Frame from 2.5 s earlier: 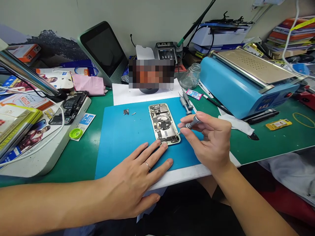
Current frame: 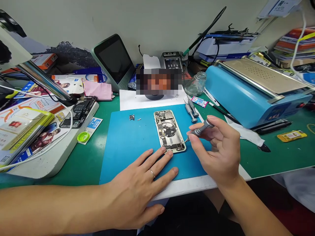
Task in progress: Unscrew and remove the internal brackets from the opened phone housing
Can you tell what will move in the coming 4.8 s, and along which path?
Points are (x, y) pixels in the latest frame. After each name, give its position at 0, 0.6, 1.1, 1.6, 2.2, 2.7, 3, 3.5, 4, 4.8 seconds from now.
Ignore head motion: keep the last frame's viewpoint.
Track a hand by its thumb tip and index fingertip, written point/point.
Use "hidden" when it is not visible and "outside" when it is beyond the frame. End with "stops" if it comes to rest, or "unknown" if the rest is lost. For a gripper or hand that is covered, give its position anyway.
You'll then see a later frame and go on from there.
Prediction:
silver precision screwdriver: (200, 130) (199, 131) (197, 131) (198, 131) (198, 132) (199, 132) (204, 133) (207, 151) (193, 152) (193, 155)
right hand: (190, 136)/(205, 116) (190, 137)/(204, 118) (189, 137)/(203, 117) (190, 136)/(204, 116) (191, 137)/(203, 117) (191, 138)/(204, 118) (196, 137)/(216, 116) (193, 142)/(191, 134) (183, 148)/(176, 140) (185, 148)/(178, 146)

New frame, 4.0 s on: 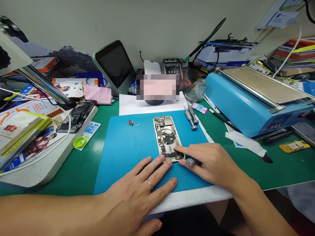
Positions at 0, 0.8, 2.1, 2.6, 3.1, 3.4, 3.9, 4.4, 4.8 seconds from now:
silver precision screwdriver: (192, 162) (192, 166) (195, 166) (193, 167) (188, 168) (188, 168) (189, 166) (194, 135) (194, 130)
small black phone speaker module: (179, 155) (177, 157) (177, 156) (178, 158) (176, 158) (176, 157) (178, 155) (183, 132) (183, 130)
right hand: (181, 158)/(175, 148) (184, 157)/(176, 155) (185, 157)/(178, 154) (182, 160)/(178, 155) (179, 157)/(177, 158) (180, 156)/(179, 160) (181, 155)/(180, 158) (188, 134)/(187, 135) (187, 129)/(187, 131)

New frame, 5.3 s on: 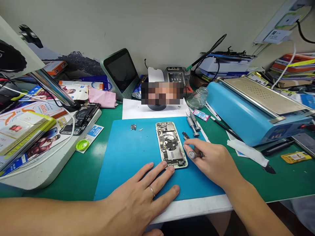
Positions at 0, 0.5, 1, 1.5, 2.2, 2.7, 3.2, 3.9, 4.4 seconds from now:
silver precision screwdriver: (194, 154) (190, 158) (189, 159) (192, 159) (217, 163) (238, 139) (183, 114) (180, 115) (180, 115)
left hand: outside/(180, 189) (166, 232)/(180, 189) (166, 229)/(178, 187) (166, 229)/(178, 188) (161, 227)/(178, 189) (159, 225)/(179, 189) (167, 232)/(179, 189) (167, 231)/(179, 188) (168, 233)/(179, 189)
right hand: (190, 145)/(185, 144) (193, 150)/(183, 151) (191, 150)/(182, 151) (192, 151)/(181, 148) (198, 146)/(203, 136) (215, 134)/(203, 126) (186, 115)/(178, 118) (198, 126)/(193, 116) (190, 123)/(183, 120)

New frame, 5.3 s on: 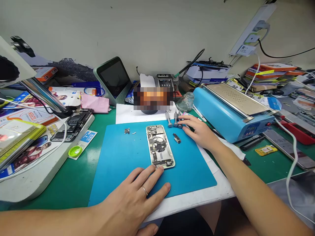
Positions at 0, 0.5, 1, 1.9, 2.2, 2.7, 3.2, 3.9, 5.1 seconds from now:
dark gray precision screwdriver: (183, 125) (182, 124) (183, 130) (200, 129) (187, 145) (189, 143) (167, 146) (166, 149) (161, 151)
right hand: (183, 126)/(175, 124) (185, 129)/(180, 129) (182, 130)/(177, 130) (201, 125)/(201, 114) (188, 146)/(185, 138) (182, 146)/(191, 125) (164, 151)/(168, 132) (165, 155)/(167, 137) (162, 156)/(159, 140)

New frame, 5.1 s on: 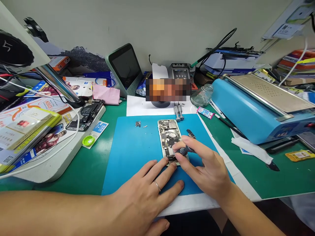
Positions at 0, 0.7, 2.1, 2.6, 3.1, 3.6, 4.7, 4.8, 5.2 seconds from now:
dark gray precision screwdriver: (184, 150) (183, 151) (187, 148) (185, 150) (189, 145) stops
right hand: (178, 153)/(180, 137) (178, 155)/(180, 138) (184, 154)/(187, 135) (185, 155)/(187, 133) (183, 150)/(189, 129) (185, 149)/(194, 128) (183, 150)/(192, 128) stops

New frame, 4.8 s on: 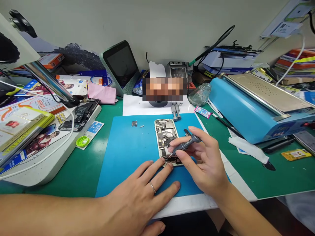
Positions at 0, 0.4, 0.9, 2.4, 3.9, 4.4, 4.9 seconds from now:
dark gray precision screwdriver: (185, 145) (185, 146) (181, 149) (185, 148) (169, 151) stops
left hand: (167, 225)/(180, 184) (164, 203)/(179, 182) (163, 190)/(179, 180) (170, 228)/(180, 181) (170, 222)/(177, 184) (171, 221)/(179, 183) (171, 224)/(178, 184)
right hand: (179, 151)/(187, 129) (180, 151)/(187, 129) (178, 156)/(185, 133) (180, 153)/(191, 130) (168, 157)/(165, 140) (169, 152)/(164, 133) (167, 154)/(161, 140)

